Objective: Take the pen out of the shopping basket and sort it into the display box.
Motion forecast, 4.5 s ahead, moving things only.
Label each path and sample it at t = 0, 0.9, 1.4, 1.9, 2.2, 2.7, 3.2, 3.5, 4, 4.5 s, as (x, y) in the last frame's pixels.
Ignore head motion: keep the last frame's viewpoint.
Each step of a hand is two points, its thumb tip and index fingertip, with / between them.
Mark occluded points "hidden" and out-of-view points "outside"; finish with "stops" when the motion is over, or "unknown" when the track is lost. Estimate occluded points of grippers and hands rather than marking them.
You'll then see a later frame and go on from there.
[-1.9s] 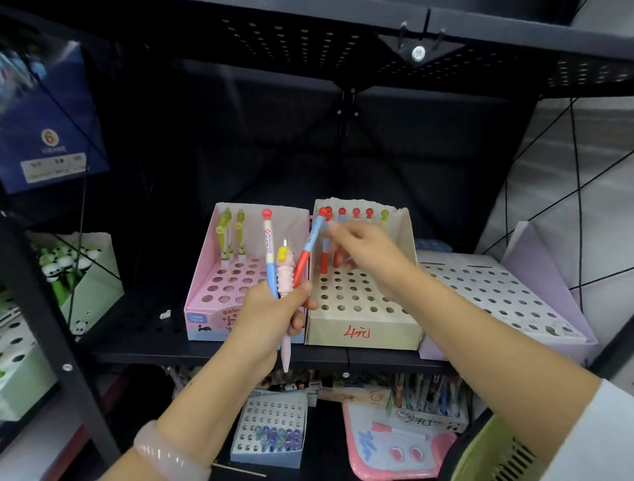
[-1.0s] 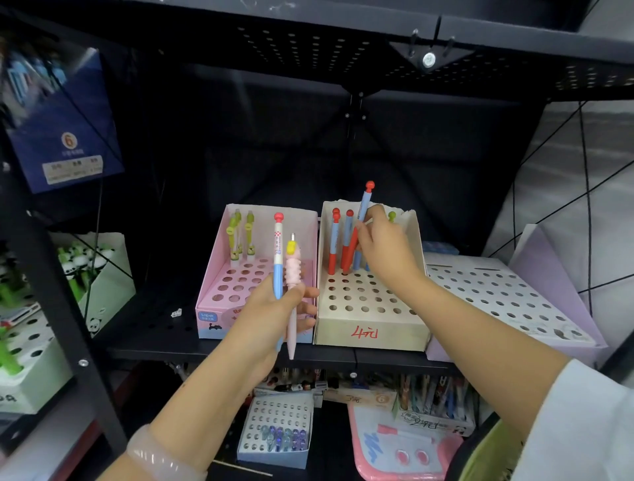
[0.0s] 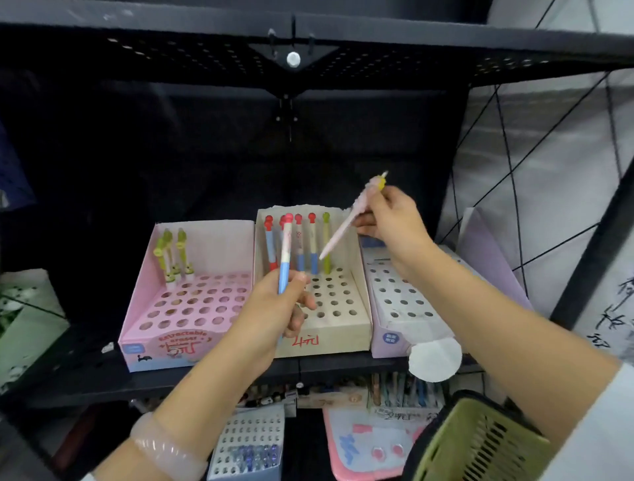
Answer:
pink unicorn pen: (352, 216) (367, 242) (370, 237) stops
white and blue pen with pink top: (285, 258) (314, 257) (301, 249) (311, 232) (304, 235) (299, 248) stops
left hand: (302, 274)/(310, 280) (314, 276)/(329, 281) (306, 265)/(314, 269) (246, 289)/(242, 257) (241, 297)/(241, 266) (308, 347)/(310, 312) outside/(445, 476) outside outside outside
right hand: (370, 184)/(359, 194) (364, 232)/(369, 239) (295, 233)/(305, 256) (311, 213)/(314, 224) (304, 217)/(307, 226) (329, 282)/(321, 286) outside outside outside outside

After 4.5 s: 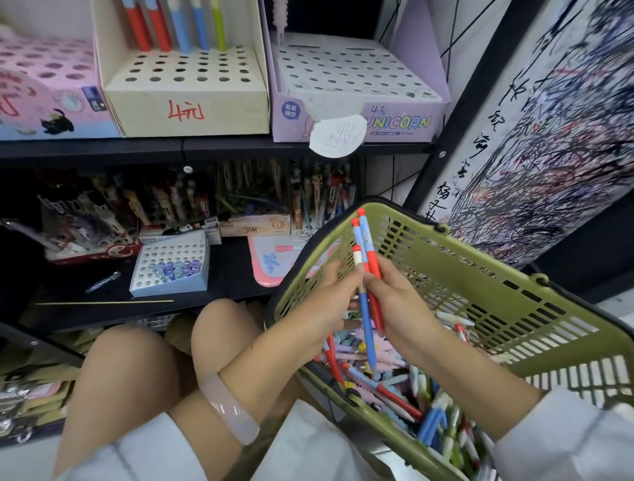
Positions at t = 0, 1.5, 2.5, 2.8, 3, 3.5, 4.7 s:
red and light blue pen: (371, 260) (146, 100) outside stops
red and light blue pen: (365, 268) (148, 144) (47, 108) (57, 106) (102, 31) outside (158, 5)
white and blue pen with red top: (365, 305) (112, 137) outside (14, 98) (15, 104) (31, 115) (83, 84)
left hand: (365, 263)/(362, 257) (125, 88)/(156, 94) (11, 47)/(40, 50) (27, 43)/(62, 60) (15, 42)/(61, 52) (14, 58)/(52, 84) (92, 64)/(122, 72)
right hand: (360, 271)/(348, 252) (123, 68)/(134, 100) (117, 9)/(142, 34) outside outside outside (68, 27)/(75, 40)

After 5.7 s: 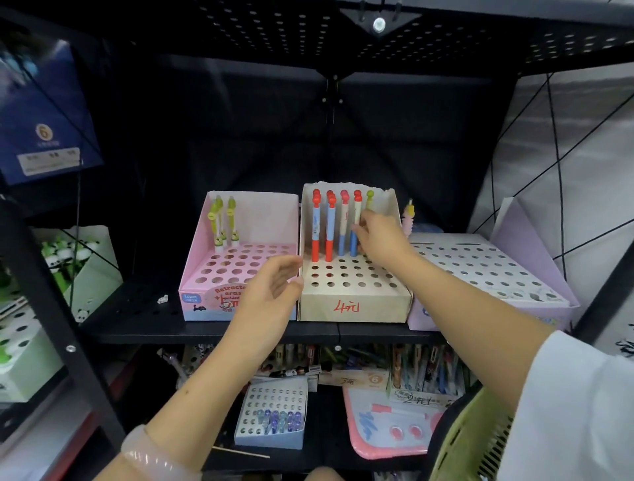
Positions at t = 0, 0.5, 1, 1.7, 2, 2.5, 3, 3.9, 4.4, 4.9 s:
pink unicorn pen: hidden hidden hidden hidden hidden outside (553, 440) (513, 300) (440, 211) (466, 192)
blue unicorn pen: hidden hidden hidden hidden hidden outside outside (433, 380) (392, 274) (380, 263)
pink unicorn pen: hidden hidden hidden hidden hidden (524, 464) (478, 400) (433, 285) (387, 223) (377, 221)
left hand: (301, 276)/(310, 255) (429, 379)/(444, 364) outside outside outside outside/(514, 439) (508, 461)/(514, 435) (461, 347)/(477, 315) (410, 256)/(413, 230) (402, 234)/(403, 224)
right hand: (353, 223)/(355, 229) (448, 346)/(433, 353) outside outside outside (507, 446)/(509, 433) (497, 381)/(479, 360) (484, 250)/(473, 255) (448, 186)/(429, 194) (477, 171)/(469, 176)

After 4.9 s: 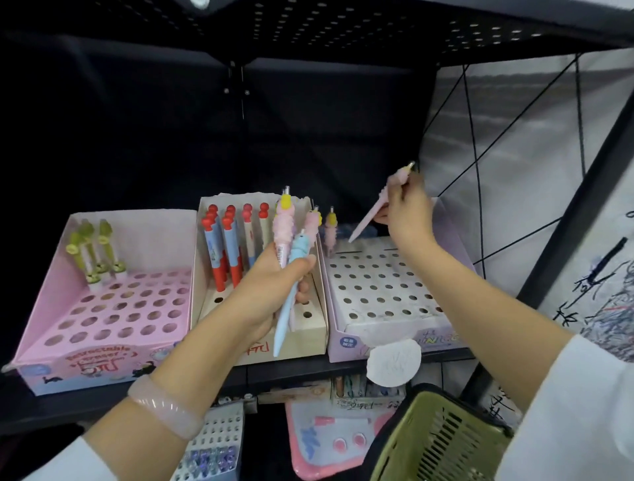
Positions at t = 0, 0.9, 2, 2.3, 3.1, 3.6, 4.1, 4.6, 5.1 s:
pink unicorn pen: (380, 203) (350, 231) stops
pink unicorn pen: (311, 230) (306, 237) (362, 226) (359, 233) (367, 234) stops
blue unicorn pen: (289, 294) (283, 297) (293, 300) (281, 306) (384, 220) (382, 221) (376, 237) stops
purple unicorn pen: hidden (282, 220) (290, 231) (281, 234) (304, 264) (306, 268) (308, 274) (374, 219) (416, 226)
pink unicorn pen: (283, 243) (269, 246) (278, 254) (267, 257) (289, 264) (290, 268) (290, 271) (301, 264) (300, 264)
pink unicorn pen: hidden hidden hidden hidden (294, 318) (294, 321) (293, 324) (309, 294) (308, 291)
left hand: (313, 256)/(314, 244) (303, 256)/(309, 246) (312, 262)/(306, 270) (305, 265)/(300, 268) (307, 257)/(316, 259) (308, 266)/(313, 269) (309, 272)/(316, 275) (317, 259)/(330, 264) (314, 260)/(322, 260)
right hand: (395, 175)/(389, 181) (314, 220)/(310, 244) (363, 211)/(370, 217) (358, 226)/(366, 225) (404, 185)/(398, 192) (379, 196)/(387, 197) (378, 217)/(381, 209) (389, 195)/(378, 206) (417, 213)/(418, 219)

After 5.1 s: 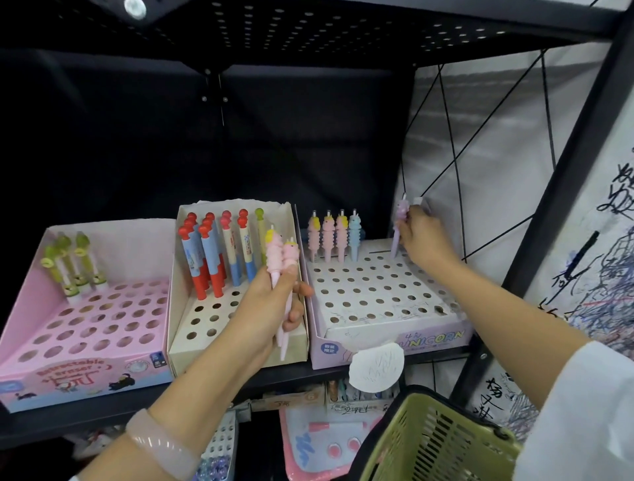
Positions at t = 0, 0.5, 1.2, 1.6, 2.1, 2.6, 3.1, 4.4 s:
pink unicorn pen: (274, 270) (281, 271) (330, 230) (328, 228) (316, 245) stops
pink unicorn pen: (287, 296) (291, 292) (267, 284) (268, 288) (271, 284) (336, 216) (339, 228) (331, 253)
left hand: (292, 264)/(301, 264) (295, 264)/(304, 263) (274, 263)/(288, 264) (269, 269)/(283, 278) (276, 274)/(283, 273) (277, 256)/(283, 238) (284, 280)/(290, 257) outside
right hand: (399, 214)/(401, 219) (376, 224)/(374, 220) (331, 199)/(337, 202) (330, 195)/(335, 196) (314, 220)/(321, 223) (354, 174)/(349, 185) (344, 199)/(352, 202) outside

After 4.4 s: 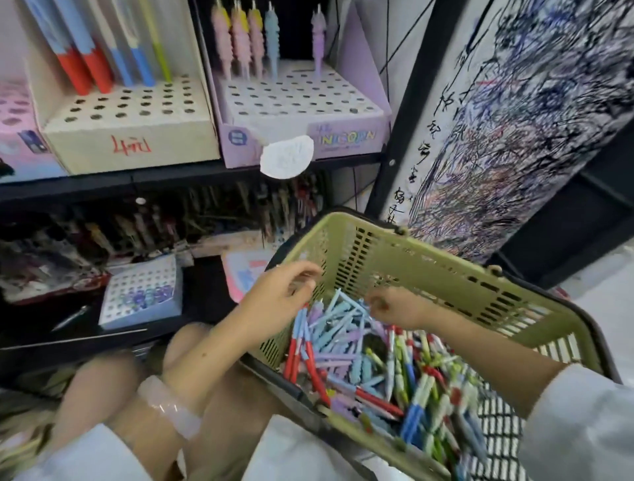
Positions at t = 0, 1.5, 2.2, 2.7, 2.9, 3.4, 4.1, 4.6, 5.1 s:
purple unicorn pen: hidden hidden hidden (439, 354) (416, 358) (348, 359) (337, 252) (291, 227) (319, 38)
bunch of purple and blue unicorn pens: hidden hidden hidden (371, 319) (366, 295) (312, 272) (297, 262) (263, 229) (245, 123)
left hand: (317, 278)/(330, 270) (312, 289)/(329, 285) (307, 290)/(324, 289) (305, 288)/(323, 289) (315, 293)/(324, 289) (330, 256)/(330, 271) (319, 259)/(316, 269) (294, 216)/(294, 200) (268, 88)/(268, 95)
right hand: (368, 310)/(363, 303) (351, 365)/(331, 332) (354, 377)/(333, 345) (384, 343)/(377, 304) (378, 333)/(361, 306) (324, 283)/(302, 285) (341, 198)/(324, 210) (284, 152)/(264, 180) outside/(325, 2)

